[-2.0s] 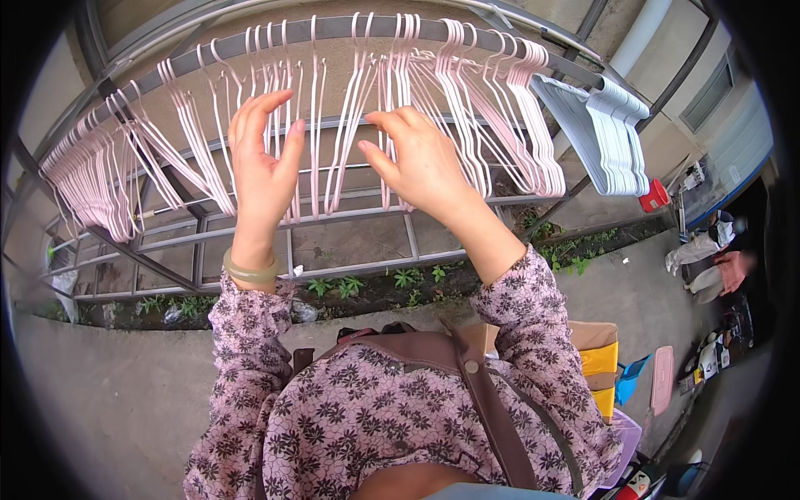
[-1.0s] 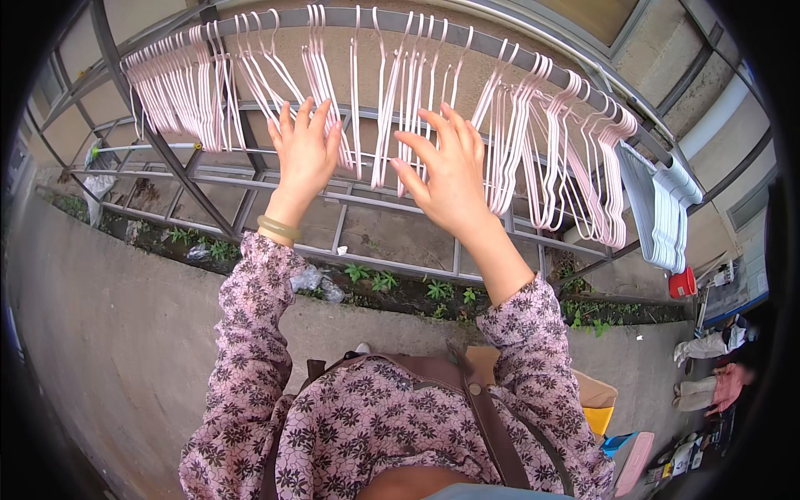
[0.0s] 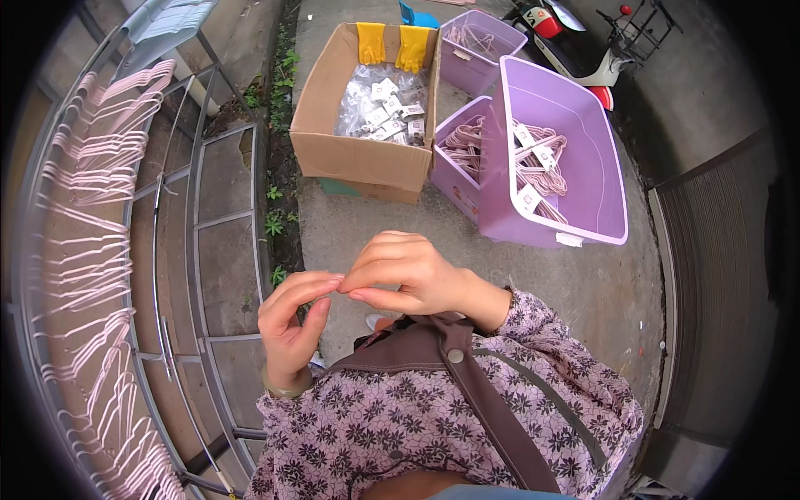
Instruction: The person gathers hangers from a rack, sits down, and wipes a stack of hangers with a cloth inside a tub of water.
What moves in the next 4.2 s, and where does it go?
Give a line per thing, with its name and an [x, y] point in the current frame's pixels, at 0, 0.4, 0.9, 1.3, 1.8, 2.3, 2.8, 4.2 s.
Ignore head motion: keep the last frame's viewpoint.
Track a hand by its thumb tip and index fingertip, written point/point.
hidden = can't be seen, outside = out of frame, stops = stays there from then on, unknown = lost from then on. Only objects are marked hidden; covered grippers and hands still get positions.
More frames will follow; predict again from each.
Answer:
left hand: [327, 297]/[333, 284] [596, 337]/[606, 333] [681, 341]/[683, 340] [707, 268]/[710, 267] [712, 199]/[713, 198] [676, 122]/[676, 121] [646, 65]/[645, 63] outside
right hand: [358, 294]/[353, 288] [606, 342]/[610, 337] [677, 345]/[679, 343] [707, 272]/[710, 270] [712, 201]/[713, 200] [678, 122]/[678, 121] [648, 64]/[647, 64] outside

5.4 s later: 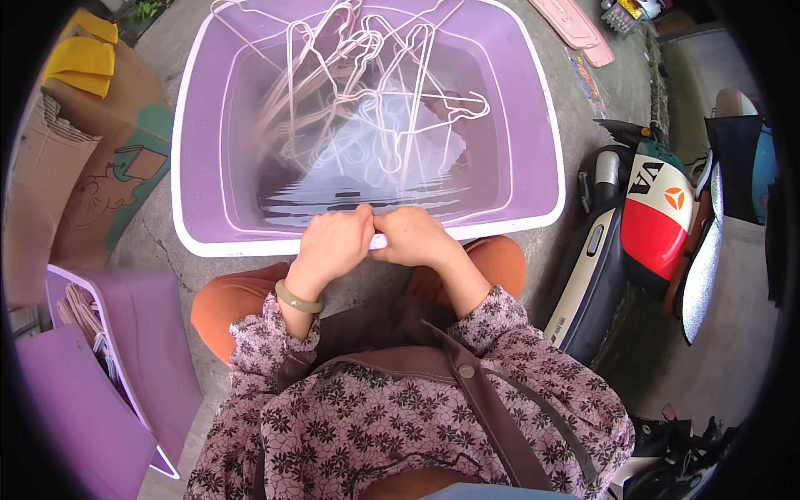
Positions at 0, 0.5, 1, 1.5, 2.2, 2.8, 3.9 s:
purple plastic wash tub: [369, 125] [367, 120] [361, 124] [358, 133] [350, 136] stops
left hand: [369, 221]/[360, 224] [382, 204]/[358, 215] [372, 215]/[353, 220] [373, 203]/[356, 209] [235, 119]/[244, 96] [494, 426]/[504, 420] [398, 449]/[402, 436]
right hand: [374, 253]/[381, 235] [377, 218]/[388, 208] [374, 232]/[380, 222] [301, 388]/[289, 371] [274, 402]/[275, 376] [325, 167]/[331, 147] outside

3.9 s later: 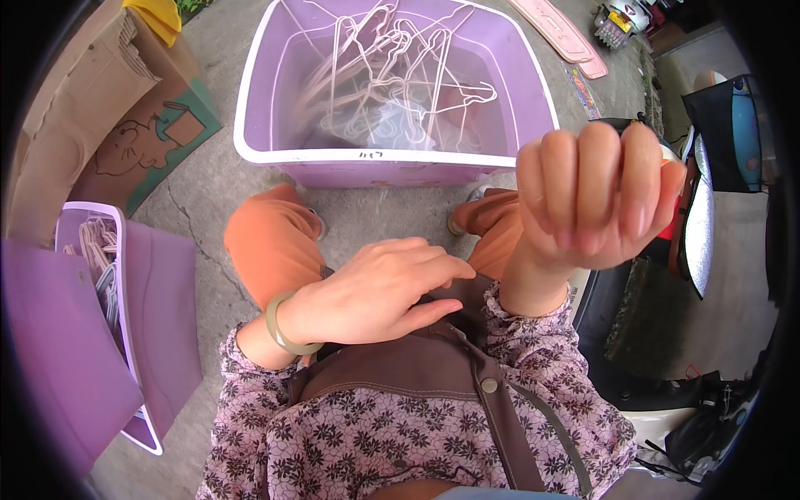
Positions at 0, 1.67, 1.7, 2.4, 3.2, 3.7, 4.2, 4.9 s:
stack of pale pink hangers: hidden [438, 110] [438, 109] [458, 99] [370, 66] [360, 66] [376, 108] [350, 92]
left hand: [454, 305]/[459, 283] [383, 126]/[384, 117] [384, 126]/[387, 116] [436, 136]/[433, 136] [374, 77]/[376, 86] [360, 70]/[369, 71] [343, 80]/[382, 81] [337, 72]/[352, 68]
right hand: [680, 183]/[636, 228] [434, 130]/[432, 125] [434, 129]/[432, 125] [440, 109]/[444, 104] [404, 59]/[403, 62] [433, 60]/[433, 59] [414, 34]/[400, 23] [382, 67]/[359, 55]

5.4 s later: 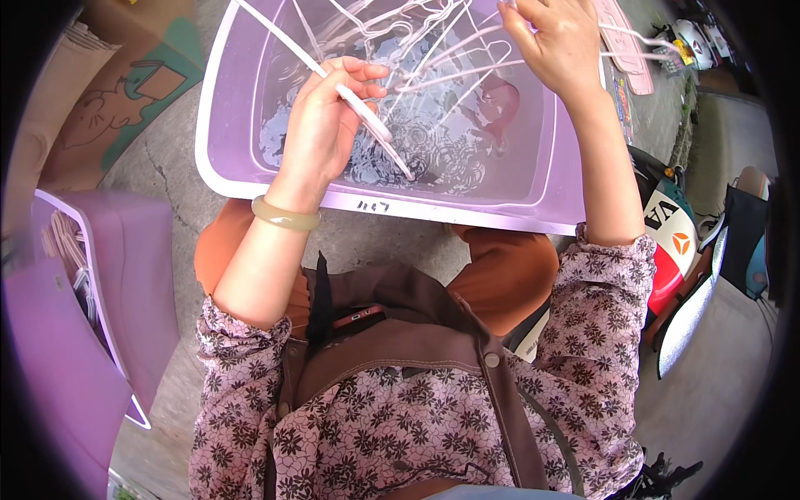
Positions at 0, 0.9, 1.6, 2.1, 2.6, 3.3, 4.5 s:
stack of pale pink hangers: [338, 87] [328, 88] [343, 98] [388, 78] [310, 67] [327, 79] [348, 96]
left hand: [355, 81]/[361, 65] [323, 63]/[328, 89] [345, 75]/[366, 63] [372, 89]/[423, 62] [307, 59]/[328, 74] [321, 68]/[335, 85] [372, 77]/[385, 77]
right hand: [513, 15]/[523, 17] [450, 27]/[443, 30] outside outside [444, 60]/[437, 54] [448, 68]/[473, 58] outside

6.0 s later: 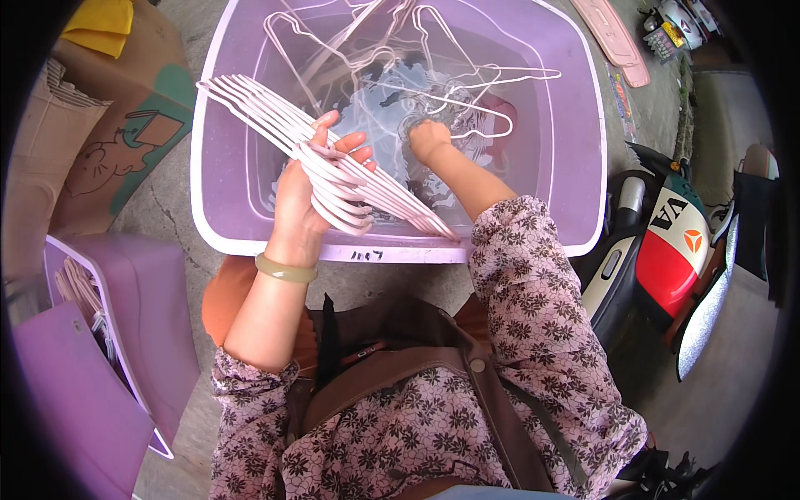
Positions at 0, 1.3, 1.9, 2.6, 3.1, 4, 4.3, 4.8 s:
stack of pale pink hangers: [325, 156] [285, 133] [271, 138] [293, 136] [301, 118] [326, 115] [292, 127] [257, 128]
dark brown cloth: [372, 197] [372, 197] [342, 195] [348, 215] [381, 155] [468, 161] [455, 170] [444, 158]
left hand: [315, 126]/[336, 117] [258, 86]/[287, 65] [231, 103]/[255, 73] [270, 93]/[288, 71] [274, 90]/[300, 78] [252, 84]/[283, 58] [227, 81]/[255, 91] [215, 91]/[251, 70]
right hand: [418, 140]/[418, 137] [420, 161]/[417, 152] [382, 218]/[370, 199] [388, 170]/[370, 140] [339, 155]/[362, 93] [474, 107]/[483, 86] [450, 174]/[449, 144] [457, 119]/[444, 123]

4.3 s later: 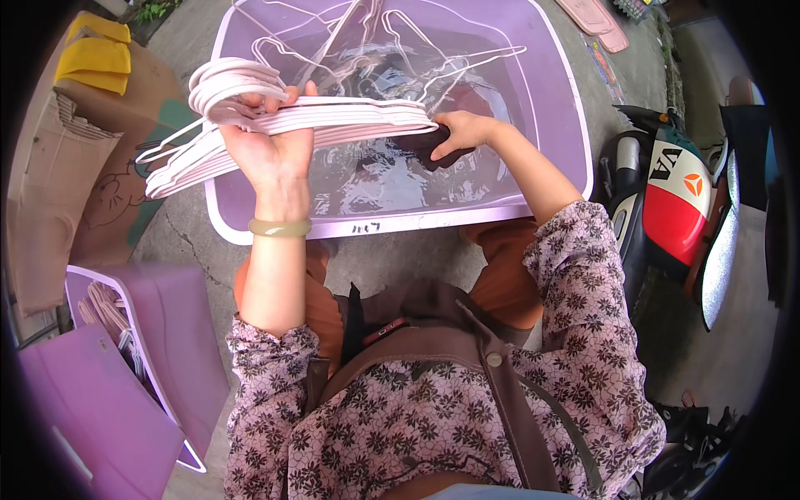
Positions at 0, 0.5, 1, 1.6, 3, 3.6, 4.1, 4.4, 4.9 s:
stack of pale pink hangers: [285, 125] [257, 131] [279, 126] [274, 122] [345, 104] [310, 126] [302, 119] [310, 127] [310, 124]
dark brown cloth: [431, 142] [421, 135] [390, 116] [393, 154] [306, 89] [385, 130] [390, 132] [343, 118] [354, 123]
left hand: [228, 96]/[252, 100] [220, 105]/[246, 85] [239, 112]/[273, 83] [260, 106]/[281, 137] [374, 120]/[382, 156] [307, 97]/[322, 115] [308, 93]/[325, 87] [330, 98]/[349, 92] [325, 95]/[340, 92]
right hand: [437, 156]/[432, 130] [436, 107]/[426, 113] [372, 128]/[363, 101] [404, 101]/[390, 111] [262, 9]/[256, 4] [377, 123]/[382, 117] [413, 111]/[404, 119] [385, 107]/[372, 96] [454, 109]/[448, 92]

